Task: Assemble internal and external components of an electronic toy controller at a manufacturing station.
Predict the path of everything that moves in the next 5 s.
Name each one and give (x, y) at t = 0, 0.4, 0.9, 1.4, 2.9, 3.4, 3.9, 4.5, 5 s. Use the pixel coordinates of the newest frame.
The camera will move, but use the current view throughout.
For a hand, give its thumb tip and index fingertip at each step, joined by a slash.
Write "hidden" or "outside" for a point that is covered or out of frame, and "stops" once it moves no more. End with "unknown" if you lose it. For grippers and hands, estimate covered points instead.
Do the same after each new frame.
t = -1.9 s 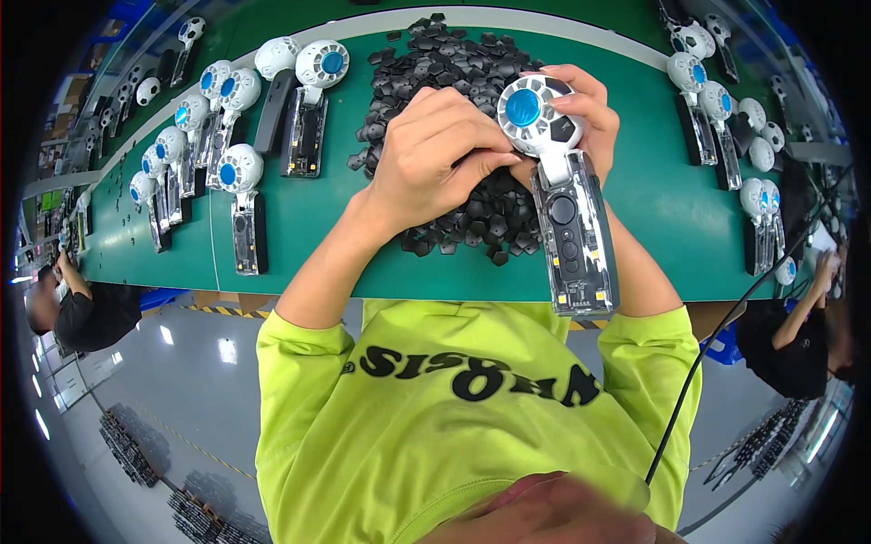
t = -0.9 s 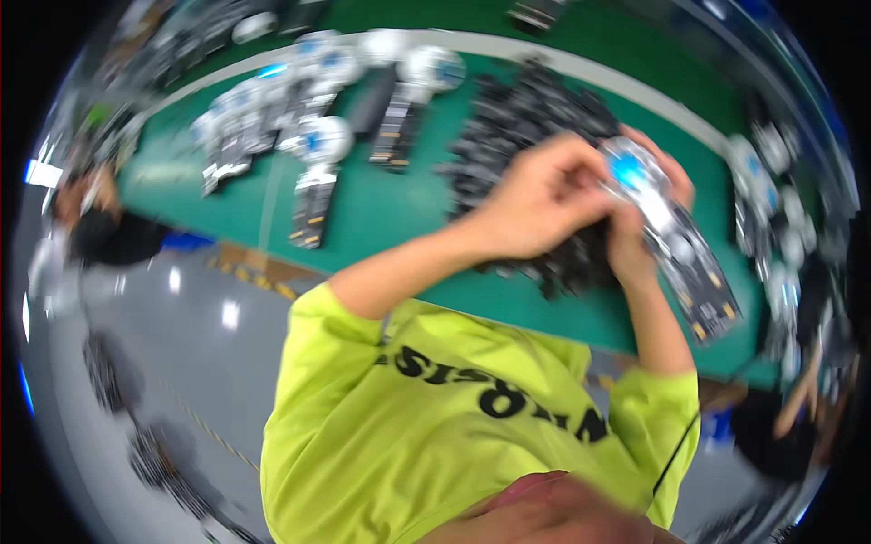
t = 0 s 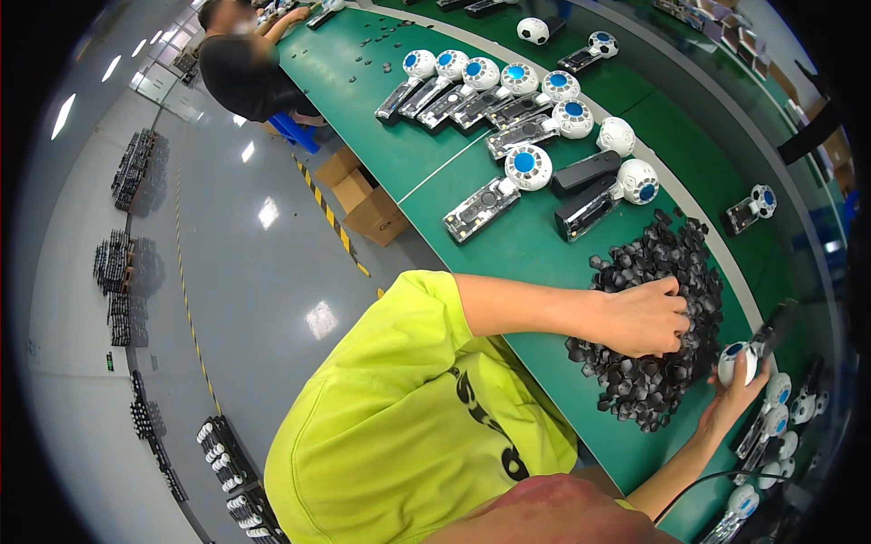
soccer-ball toy controller with black handle: (750, 354) (749, 342) (724, 328) (709, 328) (712, 350) (712, 343) (704, 344) (712, 325) (708, 325)
left hand: (658, 357)/(672, 336) (661, 330)/(656, 326) (653, 336)/(658, 331) (667, 331)/(671, 329) (660, 346)/(659, 348) (669, 353)/(692, 308) (642, 393)/(705, 327) (649, 319)/(655, 313) (660, 345)/(663, 337)
right hand: (745, 359)/(748, 345) (741, 354)/(749, 335) (699, 336)/(719, 318) (665, 337)/(696, 317) (650, 351)/(683, 338) (658, 356)/(692, 339) (642, 357)/(676, 343) (664, 335)/(708, 315) (653, 348)/(705, 319)

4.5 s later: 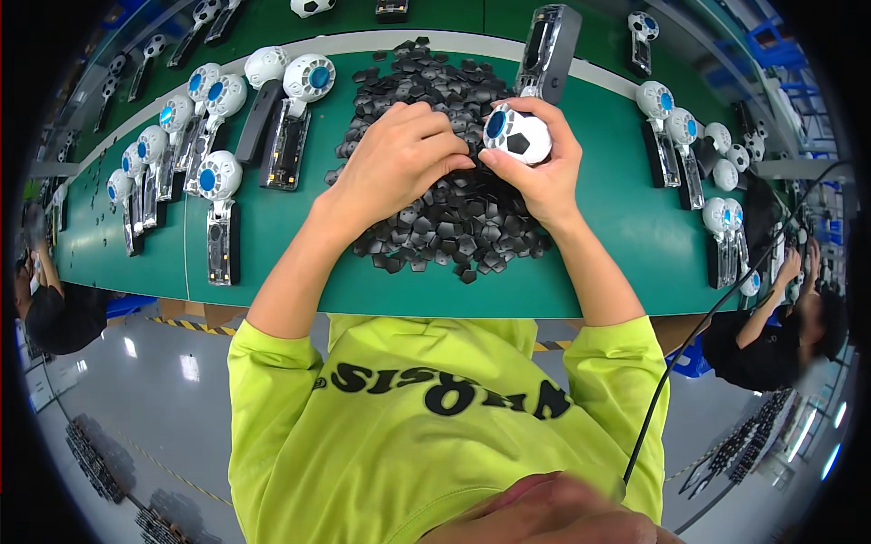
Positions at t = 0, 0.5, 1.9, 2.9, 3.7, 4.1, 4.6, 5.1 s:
soccer-ball toy controller with black handle: (528, 106) (519, 111) (456, 110) (425, 133) (398, 138) (468, 142) (460, 154) (458, 158)
left hand: (456, 162)/(454, 152) (482, 178)/(473, 169) (440, 172)/(444, 164) (430, 205)/(443, 158) (387, 231)/(364, 217) (391, 223)/(391, 222) (395, 231)/(386, 234) (398, 232)/(383, 198)
right hand: (486, 160)/(513, 102) (485, 183)/(508, 109) (445, 179)/(462, 117) (416, 215)/(416, 154) (374, 237)/(385, 162) (413, 227)/(429, 161) (416, 238)/(433, 164) (402, 240)/(425, 166)

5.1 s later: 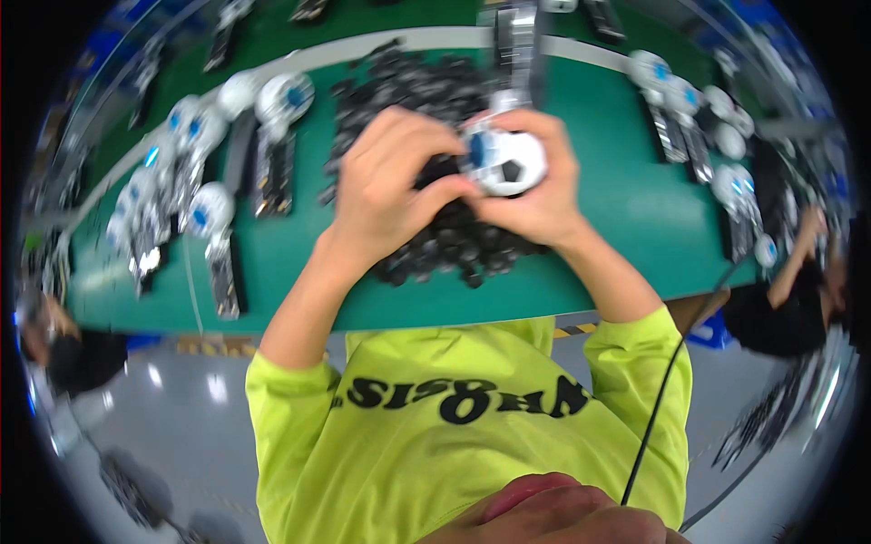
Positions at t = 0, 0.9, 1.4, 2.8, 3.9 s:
soccer-ball toy controller with black handle: (509, 120) (478, 73) outside (630, 12) (630, 12)
soccer-ball toy controller with black handle: (657, 98) (657, 98) hidden (624, 74) (461, 82)
left hand: (470, 181)/(461, 149) (418, 174)/(412, 128) (395, 174)/(393, 165) (396, 148)/(401, 138) (387, 154)/(391, 145)
right hand: (469, 192)/(493, 123) (447, 138)/(451, 76) (535, 0)/outside (623, 69)/(654, 63) (501, 72)/(467, 70)

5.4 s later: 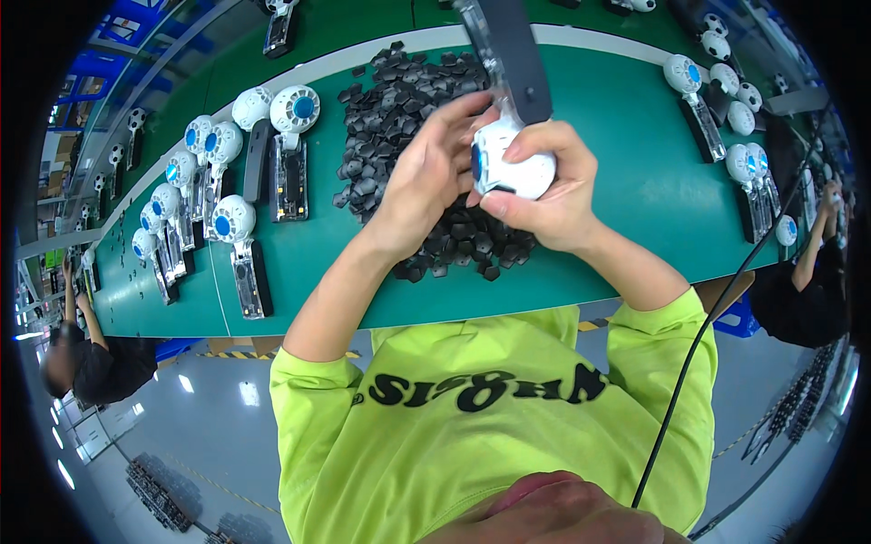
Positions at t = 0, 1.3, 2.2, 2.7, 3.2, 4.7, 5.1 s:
soccer-ball toy controller with black handle: (512, 122) (572, 51) (531, 67) (497, 102) (488, 119) (454, 128) (462, 131)
left hand: (503, 219)/(469, 108) (457, 183)/(446, 172) (454, 166)/(448, 168) (469, 177)/(462, 163) (487, 191)/(466, 141) (459, 191)/(447, 140) (466, 191)/(454, 144)
right hand: (477, 212)/(501, 169) (571, 91)/(577, 40) (505, 148)/(526, 61) (475, 193)/(484, 105) (473, 207)/(476, 125) (447, 197)/(448, 142) (458, 198)/(457, 150)

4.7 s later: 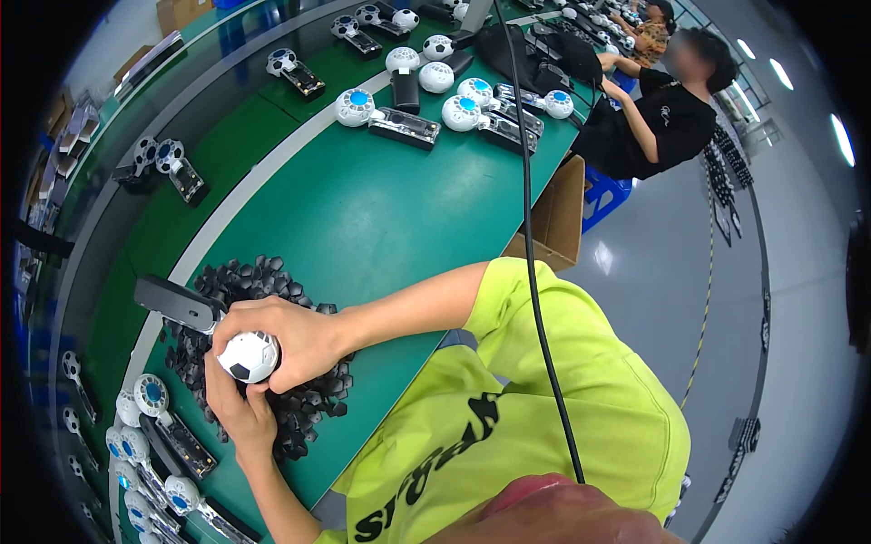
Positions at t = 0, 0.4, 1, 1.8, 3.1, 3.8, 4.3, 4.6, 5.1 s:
soccer-ball toy controller with black handle: (226, 335) (228, 336) (196, 316) (200, 236) (237, 288) (240, 314) (213, 302) (220, 291) (234, 270)
left hand: (263, 374)/(234, 341) (264, 374)/(237, 343) (251, 386)/(222, 362) (245, 383)/(243, 379) (242, 323)/(235, 331) (266, 342)/(213, 293) (218, 347)/(214, 344) (222, 337)/(220, 334) (236, 342)/(224, 348)
right hand: (263, 382)/(226, 354) (266, 381)/(229, 359) (227, 377)/(190, 324) (214, 289)/(203, 210) (218, 288)/(218, 260) (248, 358)/(220, 268) (214, 339)/(205, 253) (210, 327)/(206, 241) (234, 287)/(229, 193)

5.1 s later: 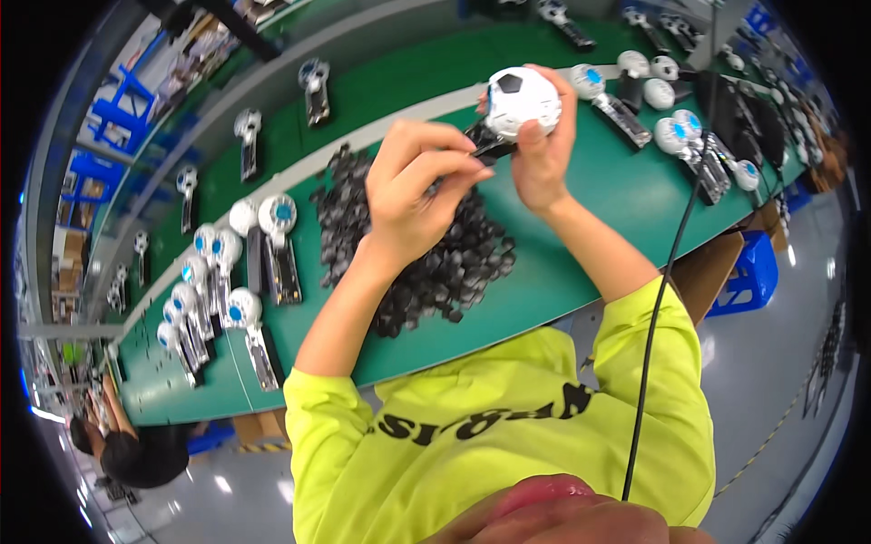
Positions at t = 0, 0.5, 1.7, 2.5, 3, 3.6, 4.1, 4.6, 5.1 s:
soccer-ball toy controller with black handle: (512, 117) (497, 138) (481, 157) (462, 173) (480, 175) (483, 173) (484, 162) (486, 154) (487, 155)
black pentagon plastic piece: hidden hidden hidden hidden (447, 141) (444, 135) (441, 130) (458, 131) (461, 157)
left hand: (479, 167)/(475, 160) (495, 183)/(475, 176) (511, 208)/(471, 115) (496, 195)/(446, 125) (440, 155)/(439, 129) (420, 168)/(439, 145) (423, 147)/(438, 121) (460, 155)/(465, 122) (462, 177)/(464, 146)
right hand: (520, 121)/(528, 68) (505, 177)/(517, 90) (487, 189)/(472, 118) (469, 169)/(446, 131) (484, 134)/(442, 148) (460, 167)/(444, 146) (472, 156)/(448, 118) (463, 171)/(475, 103) (469, 197)/(478, 106)

